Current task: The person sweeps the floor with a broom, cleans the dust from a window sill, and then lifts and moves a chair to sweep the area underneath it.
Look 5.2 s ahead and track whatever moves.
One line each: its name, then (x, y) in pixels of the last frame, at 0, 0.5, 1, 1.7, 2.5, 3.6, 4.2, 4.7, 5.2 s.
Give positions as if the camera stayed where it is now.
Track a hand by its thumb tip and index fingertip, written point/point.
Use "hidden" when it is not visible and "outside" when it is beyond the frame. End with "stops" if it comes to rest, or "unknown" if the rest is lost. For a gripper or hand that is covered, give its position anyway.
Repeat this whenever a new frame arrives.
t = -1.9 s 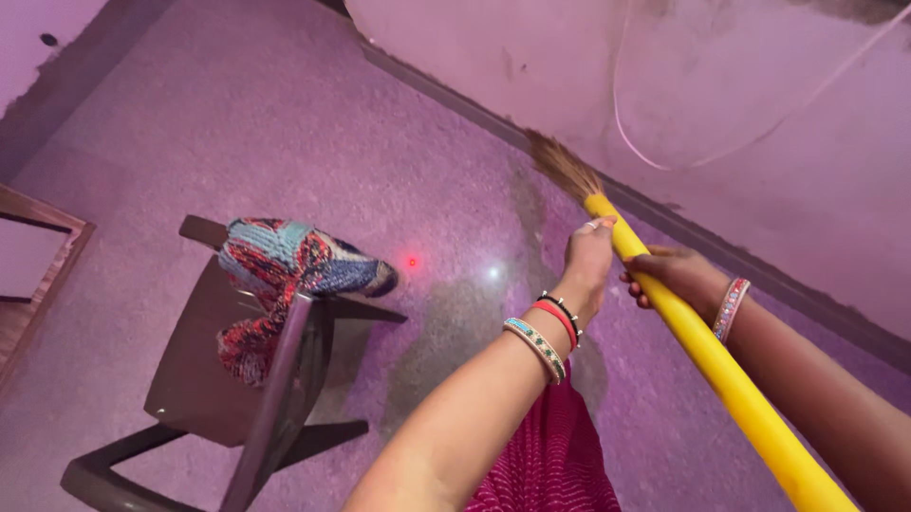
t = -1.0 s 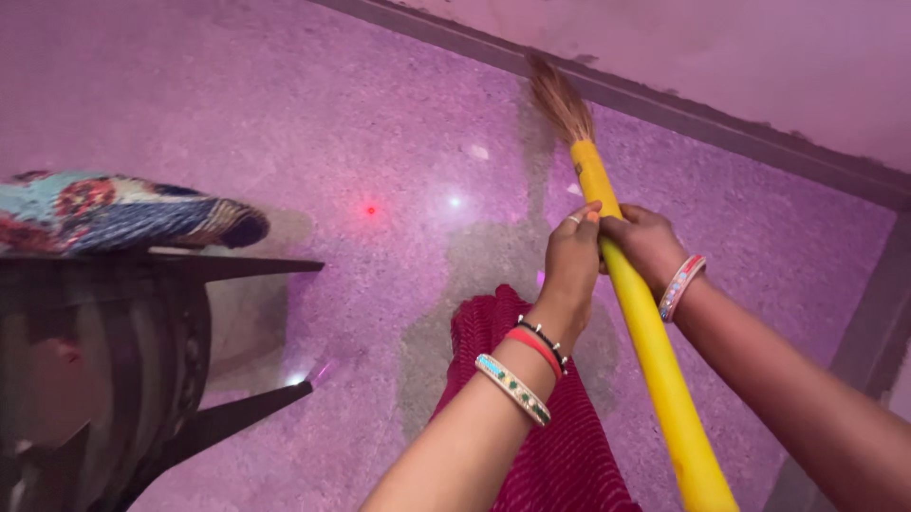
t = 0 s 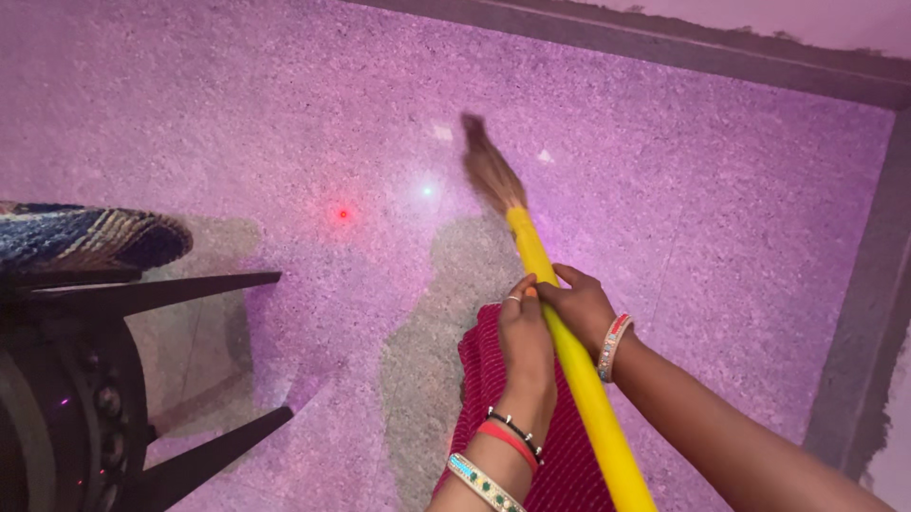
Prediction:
grass broom with yellow handle: (544, 277) (584, 265) (482, 256) (431, 234) (463, 209) (283, 253) outside outside outside
brown plastic armchair: (71, 398) (71, 398) (71, 398) (71, 398) (71, 398) (71, 398) (71, 398) (71, 398) (73, 421)
multicolored knitted cloth: (78, 239) (78, 239) (78, 239) (78, 239) (78, 239) (78, 239) (78, 239) (78, 239) (68, 272)
left hand: (528, 293)/(537, 275) (554, 265)/(569, 252) (467, 287)/(471, 268) (455, 287)/(446, 265) (383, 289)/(389, 274) (180, 363)/(209, 340) outside outside outside
right hand: (541, 286)/(542, 271) (571, 252)/(576, 252) (478, 268)/(486, 248) (438, 254)/(444, 241) (457, 223)/(464, 226) (279, 269)/(287, 273) outside outside outside

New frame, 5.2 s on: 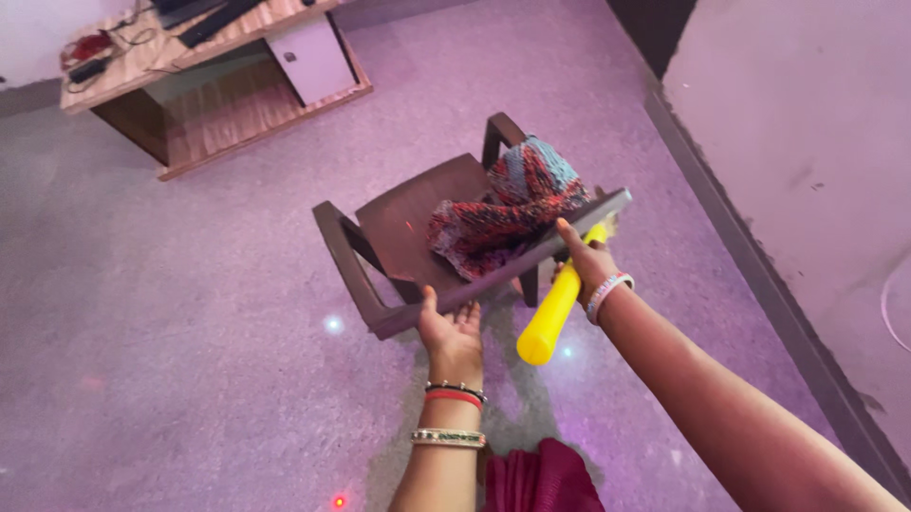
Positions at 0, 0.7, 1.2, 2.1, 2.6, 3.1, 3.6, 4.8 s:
grass broom with yellow handle: (575, 273) (562, 270) (542, 269) (511, 246) (489, 223) (468, 196) (456, 180) (409, 135)
brown plastic armchair: (455, 259) (456, 254) (448, 250) (432, 232) (419, 213) (405, 193) (395, 180) (354, 146)
multicolored knitted cloth: (512, 210) (513, 210) (505, 209) (488, 196) (473, 181) (456, 161) (443, 150) (399, 117)
left hand: (423, 289)/(447, 289) (441, 286)/(443, 296) (406, 279)/(408, 285) (379, 256)/(385, 258) (365, 237)/(368, 241) (347, 213)/(349, 221) (337, 199)/(339, 207) (298, 155)/(302, 166)
right hand: (560, 222)/(575, 236) (549, 233)/(555, 245) (529, 233)/(531, 240) (496, 215)/(501, 222) (476, 192)/(480, 200) (455, 167)/(458, 174) (444, 151)/(446, 159) (396, 108)/(401, 117)

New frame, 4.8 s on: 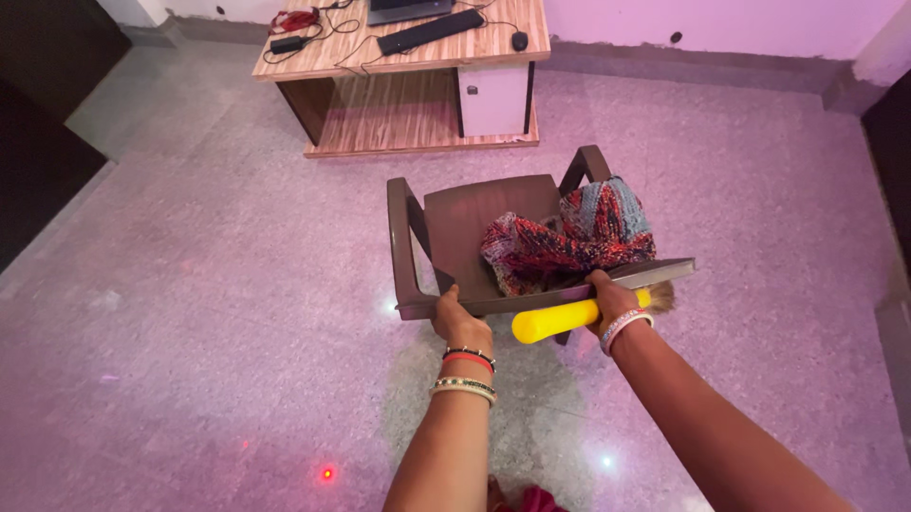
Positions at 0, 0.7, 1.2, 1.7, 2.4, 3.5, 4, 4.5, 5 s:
grass broom with yellow handle: (591, 311) (573, 271) (556, 235) (544, 211) (516, 187) (484, 167) (475, 159) (461, 145) (454, 138)
brown plastic armchair: (510, 259) (495, 231) (484, 201) (474, 184) (452, 163) (432, 145) (428, 138) (421, 126) (418, 121)
multicolored knitted cloth: (572, 238) (556, 209) (541, 178) (527, 158) (501, 139) (479, 125) (474, 119) (466, 105) (462, 100)
left hand: (451, 284)/(449, 289) (439, 248)/(435, 254) (424, 219)/(427, 224) (419, 202)/(418, 207) (396, 177)/(396, 185) (374, 152)/(374, 161) (366, 142)/(366, 153) (356, 130)/(357, 139) (348, 123)/(355, 135)
right hand: (589, 274)/(590, 283) (569, 236)/(569, 246) (552, 202)/(552, 212) (540, 178)/(540, 188) (510, 156)/(511, 166) (480, 138)/(483, 148) (474, 131)/(474, 140) (458, 116)/(462, 129) (453, 109)/(455, 123)

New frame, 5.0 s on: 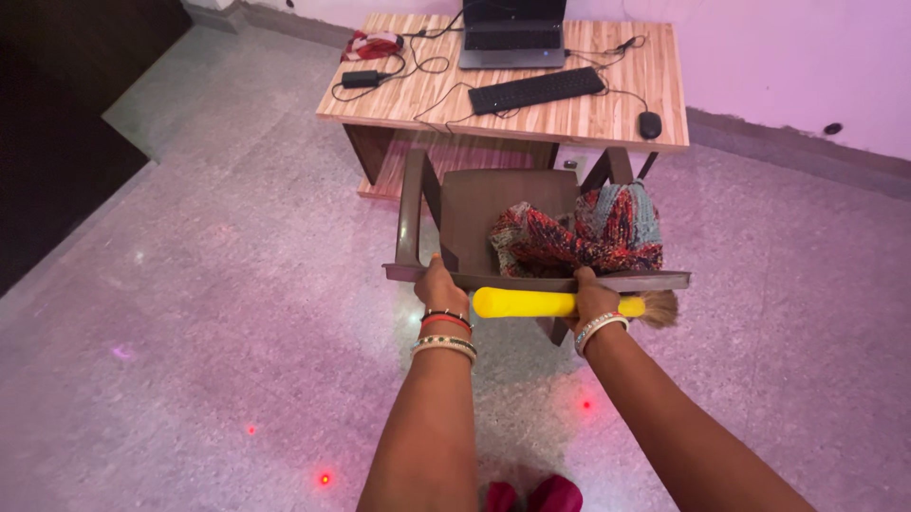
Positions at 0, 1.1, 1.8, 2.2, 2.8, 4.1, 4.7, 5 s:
grass broom with yellow handle: (572, 304) (538, 264) (542, 268) (569, 308) (640, 367) (746, 384) (753, 337) (763, 338)
brown plastic armchair: (515, 242) (509, 215) (505, 207) (496, 208) (483, 202) stops
multicolored knitted cloth: (582, 235) (574, 218) (574, 209) (573, 205) (566, 213) stops
left hand: (433, 253)/(437, 261) (414, 194)/(422, 214) (415, 200)/(402, 190) (475, 208)/(473, 194) (652, 337)/(653, 337) (759, 387)/(794, 380) (760, 339)/(779, 333) (772, 325)/(780, 317)
right hand: (579, 267)/(575, 279) (544, 230)/(540, 245) (556, 240)/(549, 261) (578, 284)/(572, 286) (647, 346)/(651, 347) (748, 368)/(743, 356) (758, 324)/(767, 318) (766, 328)/(779, 322)

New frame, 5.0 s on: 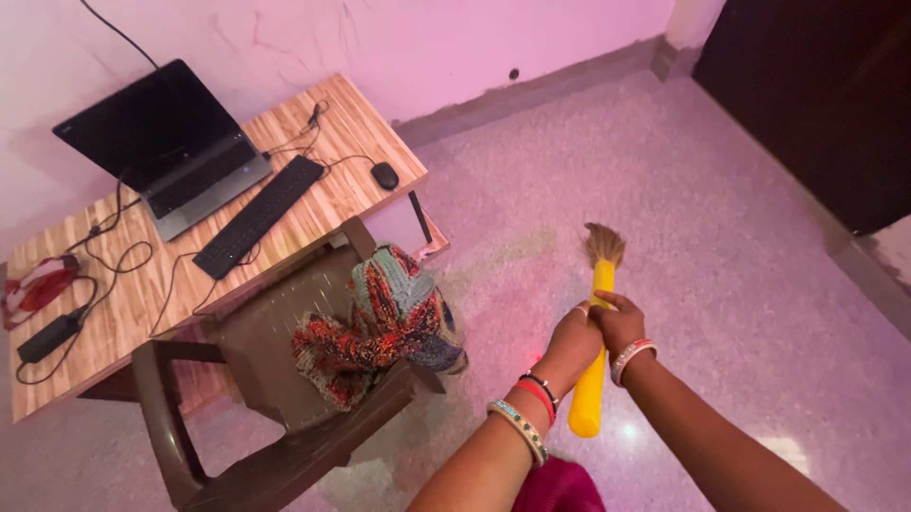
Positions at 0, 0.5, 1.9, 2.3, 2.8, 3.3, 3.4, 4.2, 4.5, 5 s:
grass broom with yellow handle: (596, 324) (608, 307) (598, 316) (627, 340) (616, 309) (606, 309) (610, 311) (572, 273) (619, 264) (590, 216)
left hand: (594, 322)/(593, 303) (600, 324)/(602, 304) (621, 311)/(600, 313) (650, 340)/(629, 347) (642, 307)/(610, 310) (627, 306)/(615, 314) (630, 311)/(615, 317) (591, 267)/(585, 281) (606, 273)/(617, 272) (592, 226)/(595, 220)
right hand: (592, 308)/(595, 292) (602, 311)/(605, 296) (595, 312)/(601, 299) (629, 342)/(634, 335) (616, 310)/(622, 299) (608, 311)/(612, 306) (612, 314)/(616, 309) (578, 277)/(578, 271) (619, 265)/(624, 262) (588, 220)/(590, 214)

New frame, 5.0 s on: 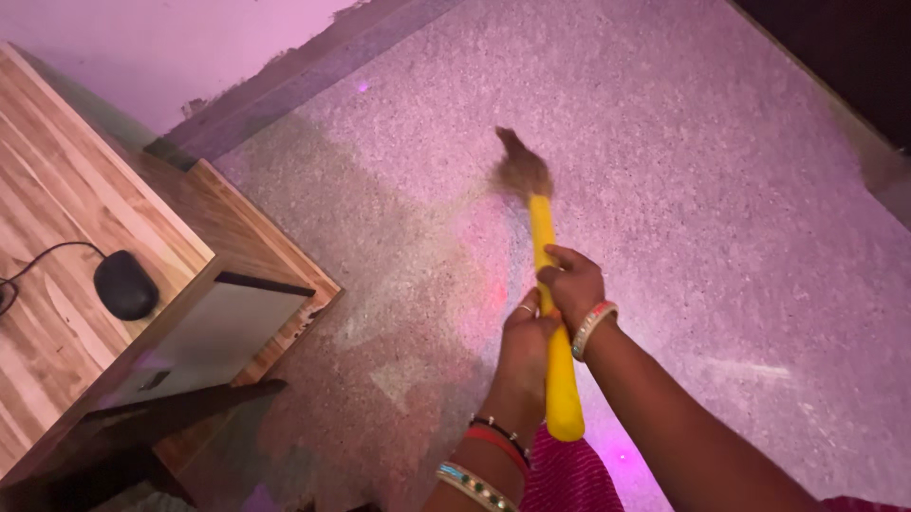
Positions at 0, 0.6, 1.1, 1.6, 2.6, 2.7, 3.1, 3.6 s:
grass broom with yellow handle: (547, 270) (643, 261) (542, 222) (592, 213) (609, 198) (609, 183) (580, 144) (701, 175)
left hand: (557, 312)/(558, 282) (627, 296)/(635, 274) (551, 251)/(558, 233) (578, 237)/(594, 227) (581, 214)/(596, 214) (579, 200)/(596, 190) (570, 169)/(575, 162) (662, 190)/(669, 200)
right hand: (544, 270)/(545, 249) (637, 256)/(646, 236) (546, 235)/(543, 216) (584, 213)/(593, 212) (595, 209)/(620, 197) (594, 195)/(618, 181) (569, 161)/(578, 140) (682, 183)/(702, 173)

